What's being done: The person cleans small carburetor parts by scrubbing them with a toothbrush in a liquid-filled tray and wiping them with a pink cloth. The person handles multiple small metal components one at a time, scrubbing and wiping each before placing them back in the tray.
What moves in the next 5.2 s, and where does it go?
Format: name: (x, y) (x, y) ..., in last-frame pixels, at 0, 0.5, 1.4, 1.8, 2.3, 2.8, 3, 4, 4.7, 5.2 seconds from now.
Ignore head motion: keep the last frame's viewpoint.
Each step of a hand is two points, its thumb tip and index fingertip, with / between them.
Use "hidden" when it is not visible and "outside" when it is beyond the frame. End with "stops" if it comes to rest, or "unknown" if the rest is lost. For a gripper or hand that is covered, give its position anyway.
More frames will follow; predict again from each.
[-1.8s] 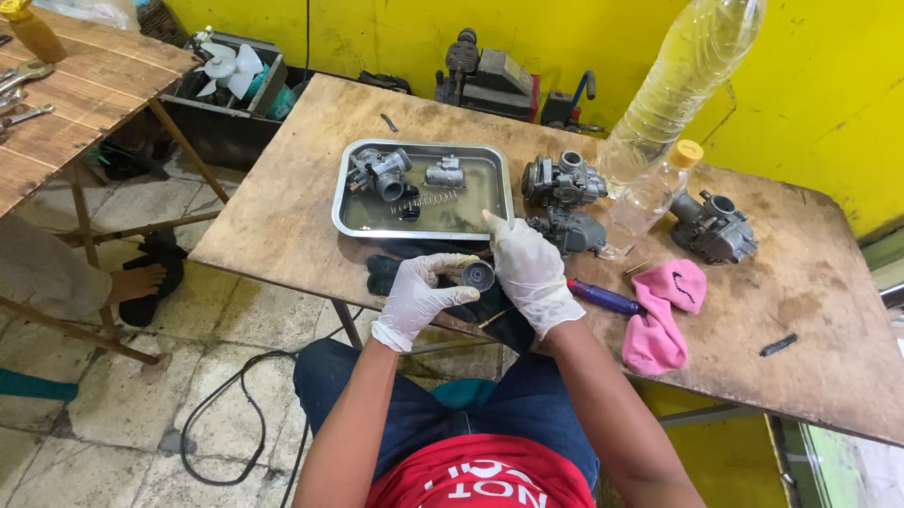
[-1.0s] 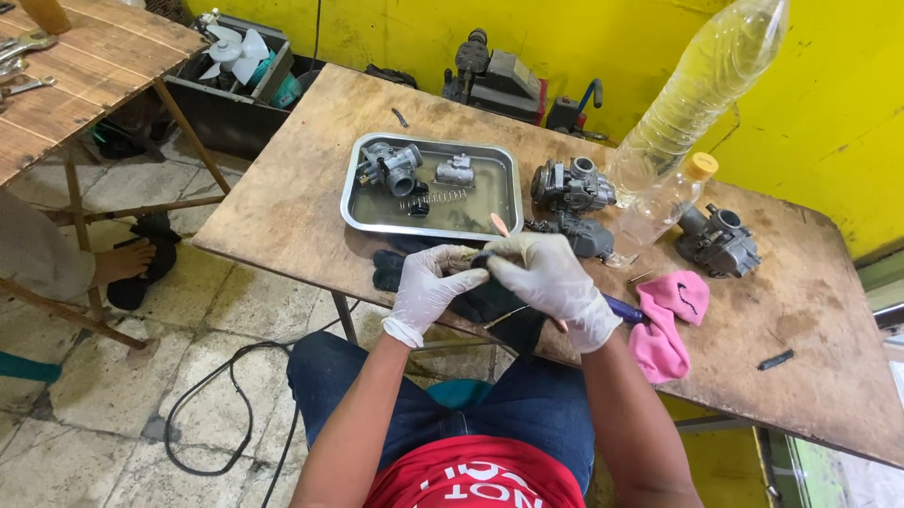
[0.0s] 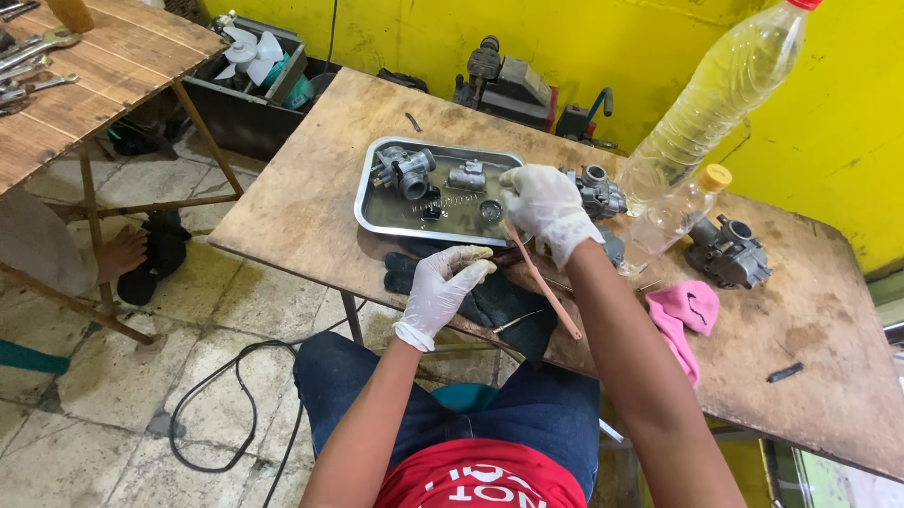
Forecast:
left hand: (494, 265)/(493, 251) (487, 226)/(487, 214) (483, 212)/(496, 188) (490, 223)/(492, 201) (489, 225)/(489, 211) (486, 215)/(494, 208) (488, 215)/(491, 201) (503, 178)/(484, 182) (489, 185)/(471, 188) (493, 186)/(477, 188)
right hand: (503, 195)/(498, 188) (525, 271)/(522, 253) (516, 291)/(511, 282) (516, 292)/(512, 282) (514, 292)/(513, 282) (515, 291)/(514, 282) (516, 290)/(514, 284) (516, 291)/(516, 285) (673, 299)/(732, 272) (694, 303)/(712, 298)

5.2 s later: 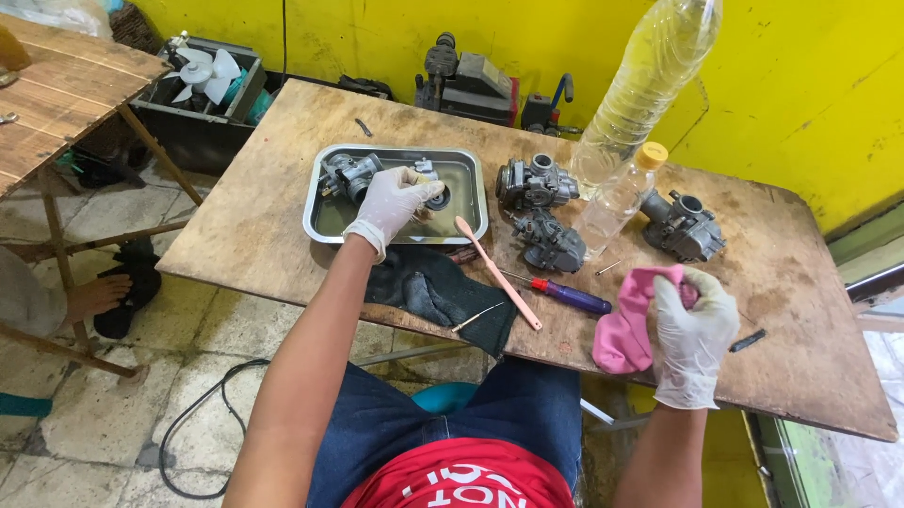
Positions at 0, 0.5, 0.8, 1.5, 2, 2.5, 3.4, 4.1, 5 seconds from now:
round dark metal carburetor cap: (436, 196) (435, 196) (440, 195) (450, 203) (450, 209) (438, 195) (437, 190) hidden (507, 187)
pink cloth: (636, 313) (752, 344) (653, 327) (457, 239) (460, 246) (447, 233) (452, 241) (441, 221) (497, 218)
left hand: (440, 184)/(426, 187) (438, 182)/(424, 186) (447, 180)/(432, 185) (451, 202)/(439, 199) (449, 207)/(436, 206) (440, 193)/(428, 196) (445, 193)/(439, 172) (446, 199)/(451, 189) (493, 285)/(478, 221)
right hand: (648, 281)/(665, 274) (830, 303)/(800, 296) (670, 287)/(694, 271) (453, 213)/(452, 190) (445, 215)/(458, 201) (435, 233)/(443, 194) (441, 203)/(438, 198) (435, 198)/(428, 170) (527, 155)/(519, 147)

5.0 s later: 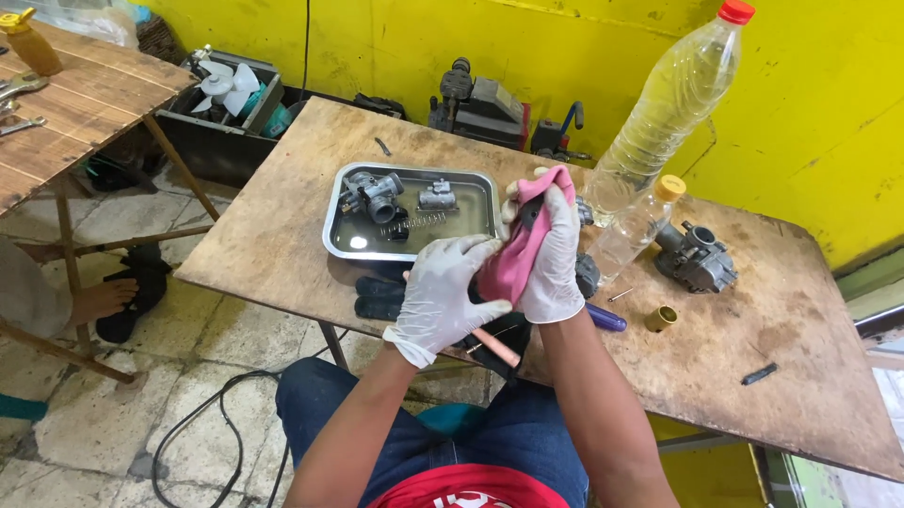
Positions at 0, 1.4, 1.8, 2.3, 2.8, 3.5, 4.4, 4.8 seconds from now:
round dark metal carburetor cap: (530, 213) hidden hidden hidden hidden hidden (510, 275) (512, 271)
pink cloth: (520, 243) (491, 249) (477, 235) (491, 249) (499, 252) (495, 251) (521, 261) (526, 265)
left hand: (512, 309)/(499, 245) (497, 262)/(494, 215) (478, 234)/(468, 230) (486, 253)/(484, 220) (497, 264)/(493, 233) (496, 256)/(493, 231) (514, 296)/(506, 250) (503, 288)/(482, 217)
right hand: (552, 183)/(543, 175) (490, 246)/(490, 231) (474, 271)/(483, 222) (485, 248)/(500, 226) (495, 255)/(499, 250) (490, 254)/(499, 258) (505, 241)/(506, 246) (534, 251)/(510, 241)

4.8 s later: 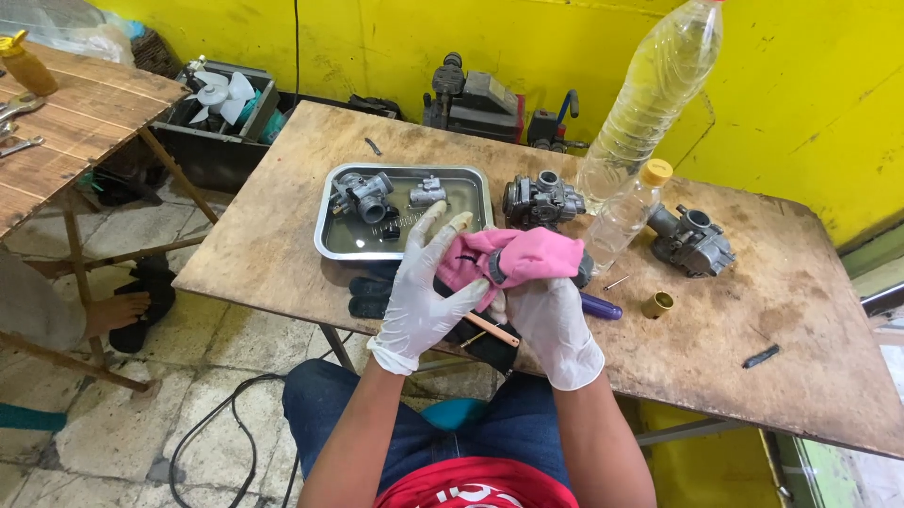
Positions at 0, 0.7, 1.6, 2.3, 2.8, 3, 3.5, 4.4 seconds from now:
round dark metal carburetor cap: (497, 267) (478, 285) hidden (468, 282) (469, 283) (465, 283) (459, 294) (473, 293)
pink cloth: (511, 260) (511, 275) (502, 286) (520, 286) (500, 321) (490, 324) (480, 325) (484, 329)
left hand: (489, 284)/(465, 214) (500, 311)/(490, 263) (492, 287)/(474, 275) (490, 291)/(465, 269) (488, 293)/(465, 267) (482, 290)/(464, 267) (486, 295)/(470, 278) (485, 301)/(470, 276)
right hand: (517, 246)/(495, 236) (522, 286)/(514, 271) (523, 295)/(511, 279) (529, 284)/(509, 274) (495, 292)/(490, 260) (470, 284)/(472, 261) (462, 278)/(470, 276) (481, 290)/(488, 295)

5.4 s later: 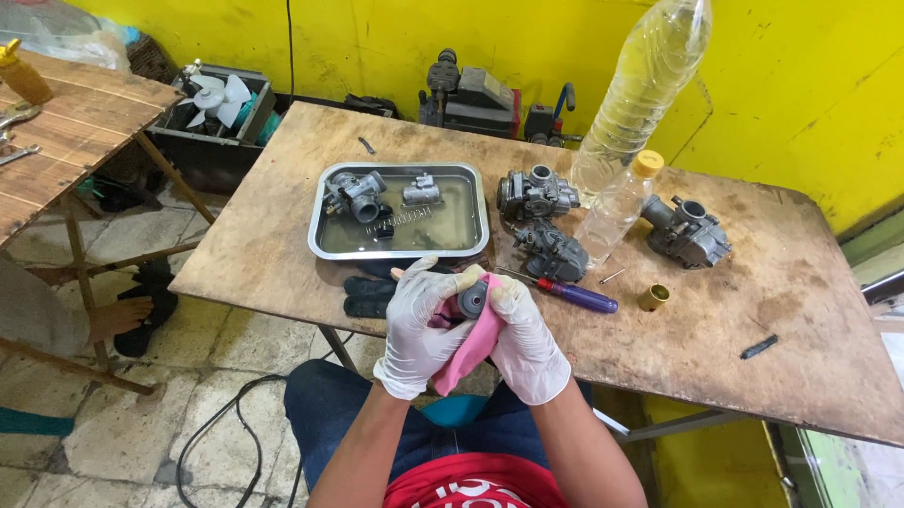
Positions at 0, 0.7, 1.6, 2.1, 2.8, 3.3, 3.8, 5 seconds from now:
round dark metal carburetor cap: (473, 298) (466, 302) (444, 291) (432, 284) (424, 287) (442, 300) (458, 303) (465, 311)
pink cloth: (470, 336) (471, 340) (470, 332) (464, 321) (437, 297) (478, 346) (486, 348) (486, 344)
left hand: (491, 313)/(475, 279) (480, 315)/(473, 279) (481, 314)/(474, 284) (457, 300)/(442, 257) (435, 309)/(435, 270) (472, 334)/(452, 277) (483, 328)/(466, 281) (482, 319)/(468, 287)
right hand: (483, 279)/(469, 279) (486, 282)/(471, 287) (467, 296)/(469, 304) (492, 295)/(488, 284) (443, 317)/(432, 310) (475, 307)/(462, 291) (460, 309)/(468, 318) (498, 305)/(477, 300)

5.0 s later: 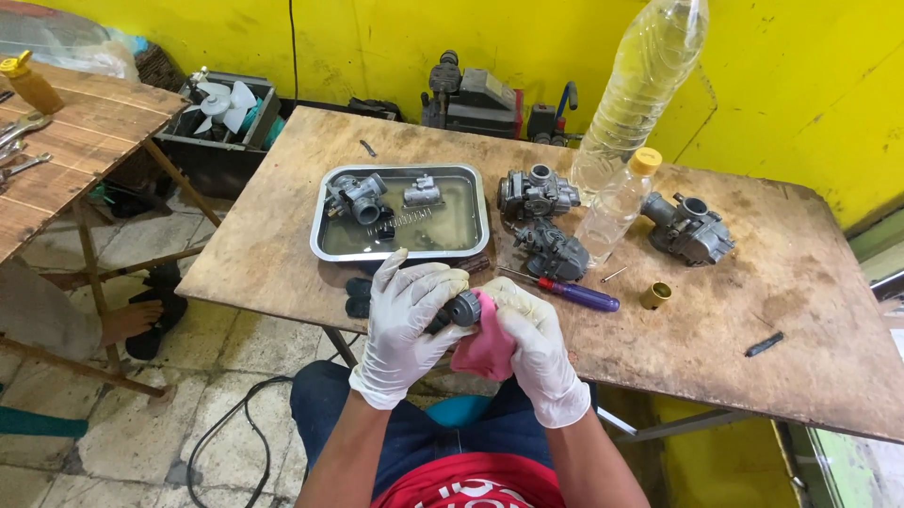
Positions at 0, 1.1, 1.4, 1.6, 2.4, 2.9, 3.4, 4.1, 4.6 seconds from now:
pink cloth: (484, 341) (482, 339) (483, 344) (481, 350) (483, 346) (480, 341) (471, 323) (472, 299) (472, 339)
left hand: (480, 317)/(466, 285) (481, 322)/(465, 258) (476, 315)/(480, 292) (474, 325)/(476, 298) (478, 314)/(477, 285) (478, 314)/(459, 280) stops
right hand: (496, 303)/(476, 298) (467, 305)/(478, 314) (467, 306)/(484, 322) (478, 293)/(490, 326) (472, 305)/(475, 311) (512, 279)/(487, 280) (464, 316)/(465, 286) (461, 324)/(460, 315) (481, 298)/(483, 292)

